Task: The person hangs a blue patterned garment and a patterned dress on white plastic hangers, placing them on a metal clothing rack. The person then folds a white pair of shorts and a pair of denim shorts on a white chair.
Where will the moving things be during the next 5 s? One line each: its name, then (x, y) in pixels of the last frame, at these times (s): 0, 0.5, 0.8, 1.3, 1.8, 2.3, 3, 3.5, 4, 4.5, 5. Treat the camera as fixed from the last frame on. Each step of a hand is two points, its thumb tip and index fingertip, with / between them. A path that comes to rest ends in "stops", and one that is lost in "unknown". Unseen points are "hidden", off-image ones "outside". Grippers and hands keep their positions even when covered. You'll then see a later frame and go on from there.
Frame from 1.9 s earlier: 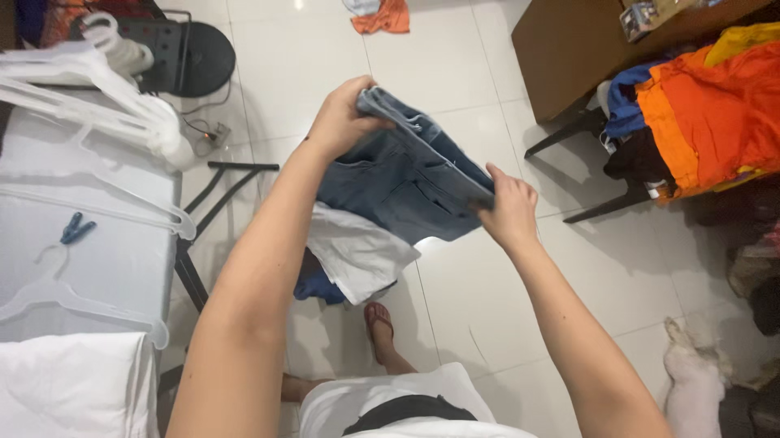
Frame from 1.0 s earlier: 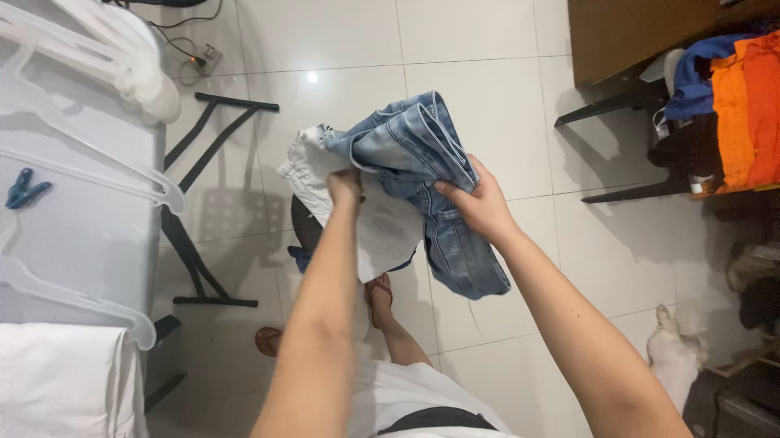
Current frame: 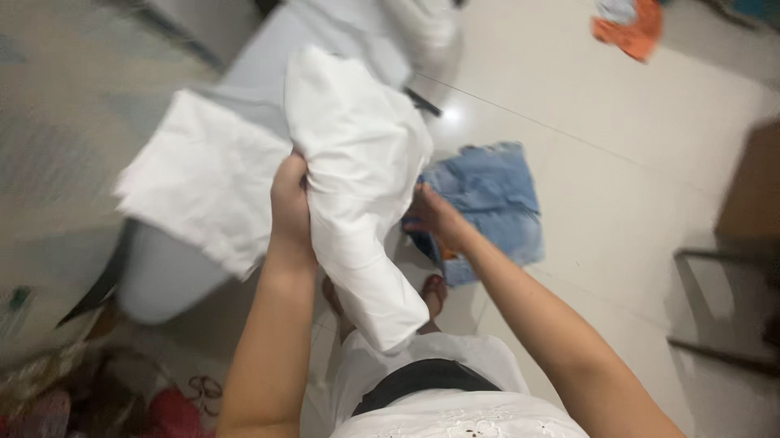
white shorts: (360, 183) (90, 188) (234, 199) (254, 193) (259, 200) (222, 186) (244, 191) (233, 189) (205, 184) (180, 148) (208, 160)
translucent white plastic hanger: (353, 39) (353, 39) (353, 39) (353, 39) (352, 23) (337, 31) (236, 156) (216, 173) (205, 207) (193, 243) (192, 244)
left hand: (311, 154)/(331, 140) outside (153, 243)/(136, 235) (227, 160)/(197, 130) (200, 128)/(182, 112) (119, 114)/(105, 105) (222, 122)/(213, 114) (225, 135)/(217, 115) (131, 101)/(134, 90) (85, 67)/(57, 32) (261, 179)/(290, 172)
right hand: (425, 184)/(402, 187) (233, 175)/(234, 89) (299, 171)/(291, 128) (340, 203)/(347, 185) (408, 100)/(417, 87) (375, 74)/(379, 62) (278, 193)/(273, 177) (283, 188)/(266, 170) (296, 205)/(269, 190) (277, 243)/(246, 226) (276, 241)/(245, 225)

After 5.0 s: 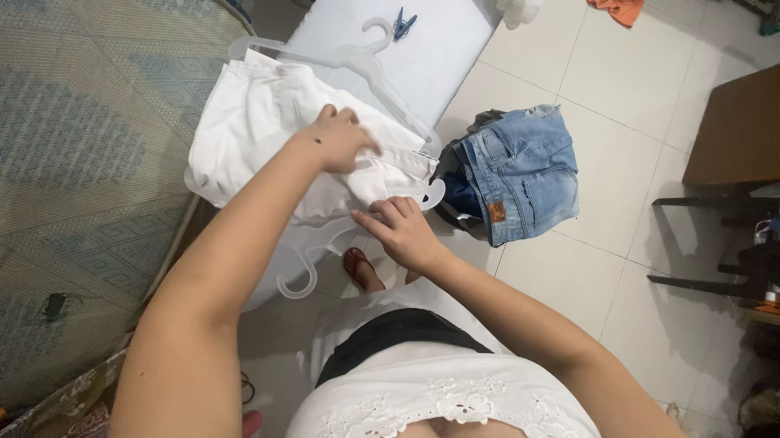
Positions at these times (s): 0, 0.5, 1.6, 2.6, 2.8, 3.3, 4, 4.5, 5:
white shorts: (299, 146) (328, 141) (234, 56) (164, 134) (182, 85) (184, 96) (231, 87) (217, 82) (239, 67)
translucent white plastic hanger: (311, 234) (305, 232) outside (54, 32) outside outside outside outside outside
left hand: (348, 165)/(375, 156) (337, 118)/(349, 105) outside (34, 47)/(89, 77) outside outside outside (181, 27)/outside outside
right hand: (380, 228)/(354, 212) (374, 227)/(349, 216) outside (249, 130)/(237, 124) (267, 134)/(254, 150) (258, 22)/(200, 32) (364, 60)/(339, 61) (272, 70)/(285, 20) (357, 33)/(347, 16)

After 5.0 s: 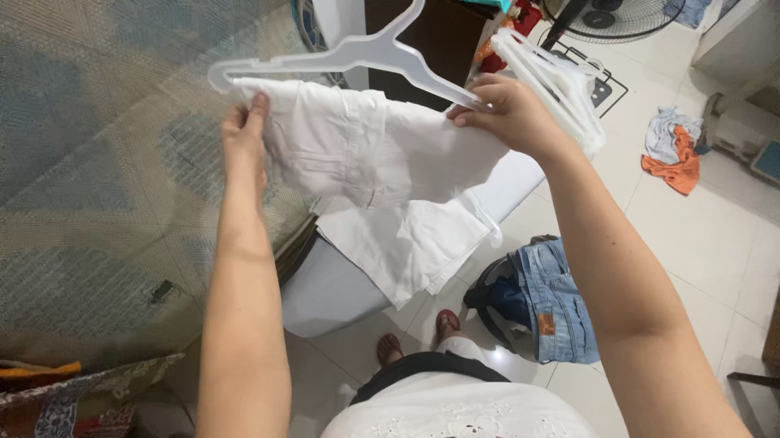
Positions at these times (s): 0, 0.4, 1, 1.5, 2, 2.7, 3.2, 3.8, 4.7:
light blue denim shorts: (558, 298) (558, 298) (558, 298) (558, 298) (558, 298) (558, 298) (545, 276) (580, 242) outside
white shorts: (366, 146) (370, 153) (284, 181) (390, 227) (383, 209) (392, 216) stops
translucent white plastic hanger: (368, 56) (393, 43) (326, 91) (412, 180) (418, 169) stops
dark blue garment: (507, 299) (507, 299) (507, 299) (507, 299) (507, 299) (507, 299) (507, 299) (523, 295) (600, 269)
left hand: (262, 98)/(253, 102) (251, 103)/(227, 97) (220, 169)/(208, 151) (340, 193)/(317, 165) (406, 184)/(400, 160) (497, 261)/(491, 256) (477, 256)/(468, 261) (494, 270)/(488, 270) (682, 300)/(678, 268)
right hand: (458, 122)/(454, 114) (475, 123)/(471, 117) (415, 180)/(410, 177) (455, 204)/(467, 206) (481, 194)/(493, 188) (550, 322)/(549, 326) (547, 335)/(536, 341) (652, 271)/(634, 253) outside

